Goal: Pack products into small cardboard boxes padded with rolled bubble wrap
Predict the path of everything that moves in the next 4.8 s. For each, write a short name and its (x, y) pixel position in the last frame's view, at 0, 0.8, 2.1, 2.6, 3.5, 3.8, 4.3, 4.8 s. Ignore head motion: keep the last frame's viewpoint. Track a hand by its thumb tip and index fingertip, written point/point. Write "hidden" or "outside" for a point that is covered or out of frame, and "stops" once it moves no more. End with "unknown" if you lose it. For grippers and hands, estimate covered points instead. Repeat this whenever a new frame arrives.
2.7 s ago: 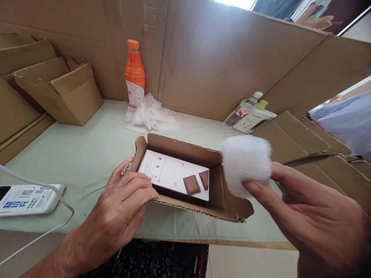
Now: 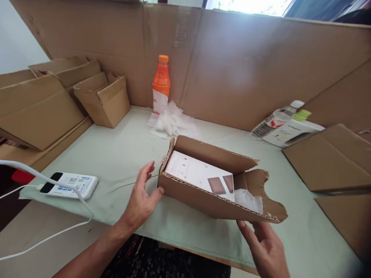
cardboard box with white carton inside: (209, 185) (142, 143) (74, 129) stops
cardboard box with red snack packets: (351, 224) (351, 224) (351, 224) (351, 224) outside outside (258, 176) (205, 159)
left hand: (159, 186)/(154, 163) (110, 159)/(105, 146) (104, 165)/(85, 153) (166, 174)/(159, 159) (176, 187)/(175, 177) (177, 186)/(177, 178) (173, 175)/(172, 166) (171, 172)/(169, 161)
right hand: (241, 213)/(240, 206) (160, 158)/(160, 155) (127, 146)/(121, 144) (149, 173)/(147, 168) outside outside (264, 188)/(249, 184) (262, 198)/(266, 189)

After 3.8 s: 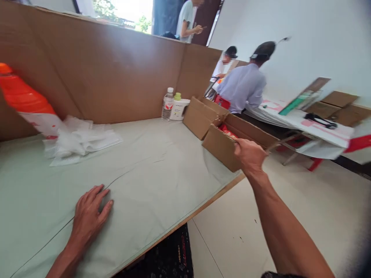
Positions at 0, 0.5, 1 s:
cardboard box with red snack packets: (235, 144) (141, 157) (122, 159)
left hand: (110, 200)/(110, 191) (89, 196)/(91, 185) (88, 194)/(85, 182)
right hand: (237, 144)/(233, 143) (148, 161)/(141, 163) (164, 164)/(166, 156)

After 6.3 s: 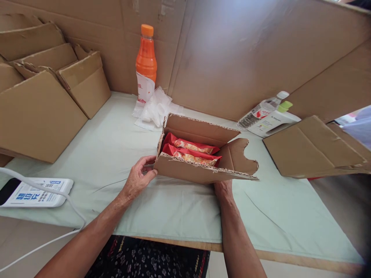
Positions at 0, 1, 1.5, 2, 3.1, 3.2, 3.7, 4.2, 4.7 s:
cardboard box with red snack packets: (196, 154) hidden hidden (167, 174) (167, 133) stops
bubble wrap piece: hidden hidden (169, 114) hidden (214, 155) (214, 155) (231, 167) (228, 204) (201, 199)

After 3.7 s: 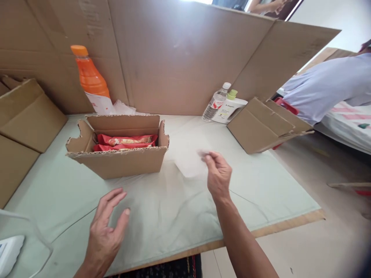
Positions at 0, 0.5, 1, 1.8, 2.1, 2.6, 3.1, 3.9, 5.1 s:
bubble wrap piece: (192, 163) (186, 204) (166, 205) (171, 195) (169, 202) (165, 204) (165, 213) (154, 230) (188, 144)
left hand: (125, 207)/(126, 195) (171, 226)/(171, 211) (158, 236)/(155, 240) (154, 222)/(166, 213) (153, 222)/(161, 221) (155, 223)/(159, 214) (155, 215)/(158, 206) (159, 233)/(157, 221) (104, 159)/(109, 151)
right hand: (206, 155)/(201, 151) (209, 179)/(208, 176) (193, 204)/(191, 185) (177, 226)/(173, 215) (175, 225)/(168, 219) (178, 224)/(170, 218) (172, 228)/(167, 218) (166, 242)/(167, 211) (192, 156)/(198, 144)

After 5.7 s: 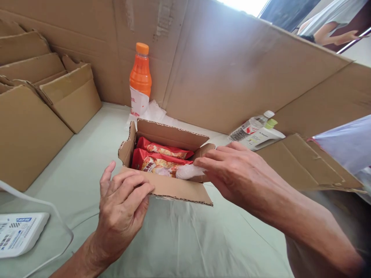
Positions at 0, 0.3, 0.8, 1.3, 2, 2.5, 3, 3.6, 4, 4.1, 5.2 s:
cardboard box with red snack packets: (165, 162) (165, 163) (165, 162) (165, 158) (124, 153) (86, 134) (93, 103) stops
bubble wrap piece: (190, 171) (161, 167) (160, 167) (169, 161) (169, 161) (169, 161) hidden hidden hidden hidden hidden
left hand: (144, 187)/(154, 188) (144, 188)/(153, 189) (143, 189)/(152, 183) (137, 175)/(130, 155) (106, 198)/(88, 175) (107, 184)/(81, 167) unknown
right hand: (207, 167)/(202, 174) (179, 170)/(182, 177) (177, 169)/(176, 177) (183, 186)/(187, 175) (151, 169)/(158, 148) unknown

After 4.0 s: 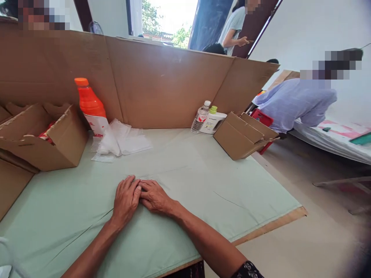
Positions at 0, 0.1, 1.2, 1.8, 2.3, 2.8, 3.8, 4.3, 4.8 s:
cardboard box with white carton inside: (242, 136) (242, 136) hidden (183, 193) (178, 195) (167, 177) (121, 177) stops
left hand: (138, 186)/(140, 181) (143, 185)/(145, 180) (153, 188)/(153, 178) (140, 185)/(143, 180) (144, 193)/(150, 191) (140, 190)/(144, 183) (127, 182)/(133, 183) (124, 181)/(130, 181) (118, 179)/(126, 179)

